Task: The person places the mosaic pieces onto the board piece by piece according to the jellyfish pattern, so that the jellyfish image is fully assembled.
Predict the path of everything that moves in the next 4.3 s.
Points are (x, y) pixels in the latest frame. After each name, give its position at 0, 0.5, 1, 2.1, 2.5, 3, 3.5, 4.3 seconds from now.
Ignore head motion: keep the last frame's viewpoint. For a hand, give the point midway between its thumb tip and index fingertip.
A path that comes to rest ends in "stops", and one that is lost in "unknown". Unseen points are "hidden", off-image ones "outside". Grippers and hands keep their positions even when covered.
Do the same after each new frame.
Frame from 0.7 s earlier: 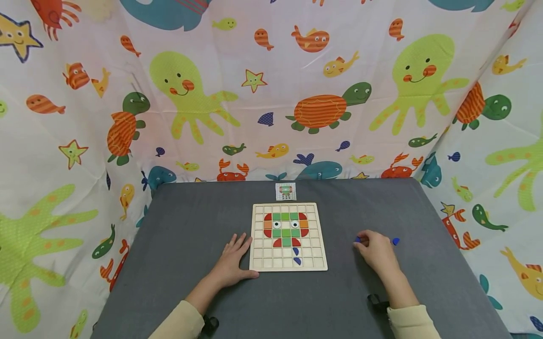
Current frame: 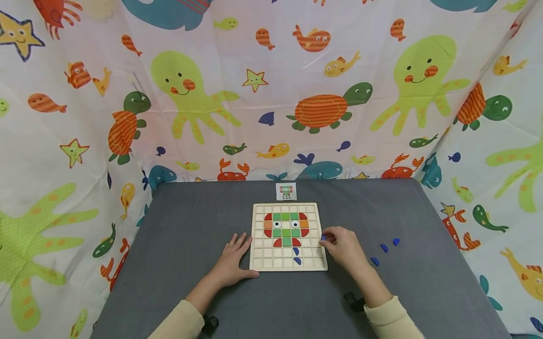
blue semicircle mosaic piece: (323, 238) (308, 242) (292, 248) (287, 250) stops
right hand: (322, 237) (306, 242) (291, 248) (287, 251) (287, 251) (293, 245) (323, 239) (371, 238)

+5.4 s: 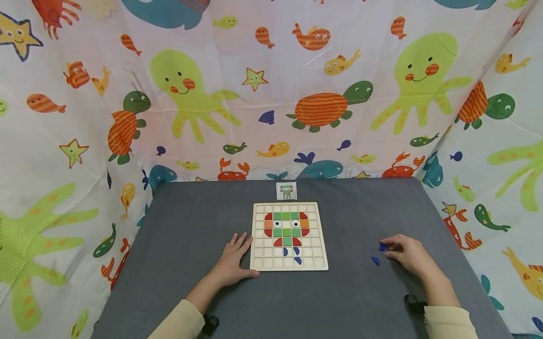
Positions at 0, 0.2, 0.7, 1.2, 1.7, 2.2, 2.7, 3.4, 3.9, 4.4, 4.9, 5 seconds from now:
blue semicircle mosaic piece: (383, 248) (383, 247) (380, 248) (379, 248) (379, 248) (373, 243) (356, 237) (326, 243) (310, 247) (293, 256) (289, 260) (289, 260)
right hand: (382, 247) (381, 246) (379, 248) (377, 248) (376, 248) (371, 243) (354, 237) (324, 242) (309, 248) (293, 256) (288, 261) (288, 261)

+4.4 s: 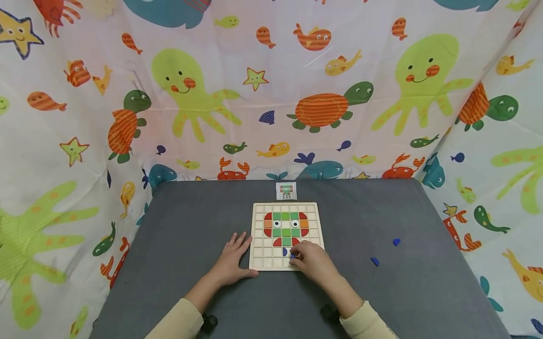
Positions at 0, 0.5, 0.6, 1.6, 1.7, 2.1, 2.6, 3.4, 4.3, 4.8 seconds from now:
right hand: (292, 256) (287, 261) (287, 261) (289, 258) (292, 255) (316, 246) (344, 244) (376, 255) (372, 257) (372, 256)

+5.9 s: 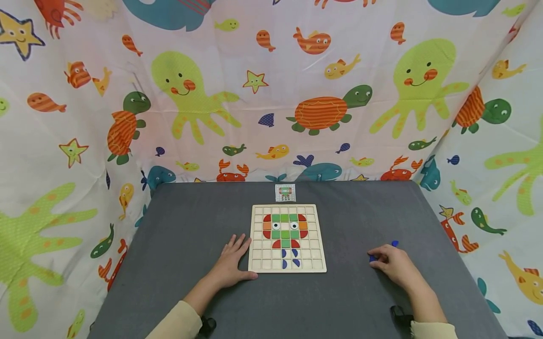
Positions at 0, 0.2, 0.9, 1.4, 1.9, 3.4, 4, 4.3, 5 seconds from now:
blue semicircle mosaic piece: (373, 258) (372, 258) (367, 250) (343, 245) (320, 246) (278, 252) (277, 251) stops
right hand: (369, 258) (369, 258) (365, 250) (341, 244) (318, 245) (277, 254) (275, 254) (274, 255) (278, 252)

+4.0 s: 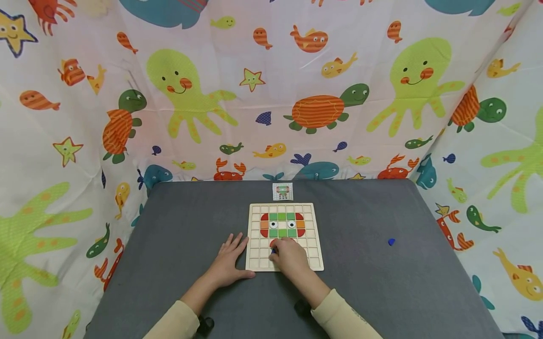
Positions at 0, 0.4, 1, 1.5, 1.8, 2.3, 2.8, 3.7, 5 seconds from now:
right hand: (272, 253) (272, 253) (275, 251) (273, 253) (275, 252) (276, 251) (287, 239) (375, 230) (386, 244)

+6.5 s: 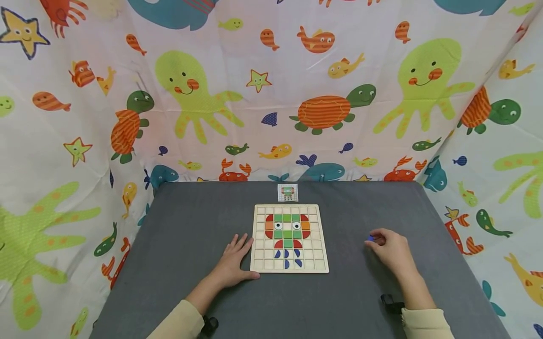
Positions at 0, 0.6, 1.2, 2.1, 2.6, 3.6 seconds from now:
blue semicircle mosaic piece: (372, 238) (344, 239) (323, 245) (293, 255) (282, 261) (277, 264)
right hand: (368, 238) (341, 237) (321, 243) (291, 254) (280, 262) (276, 265)

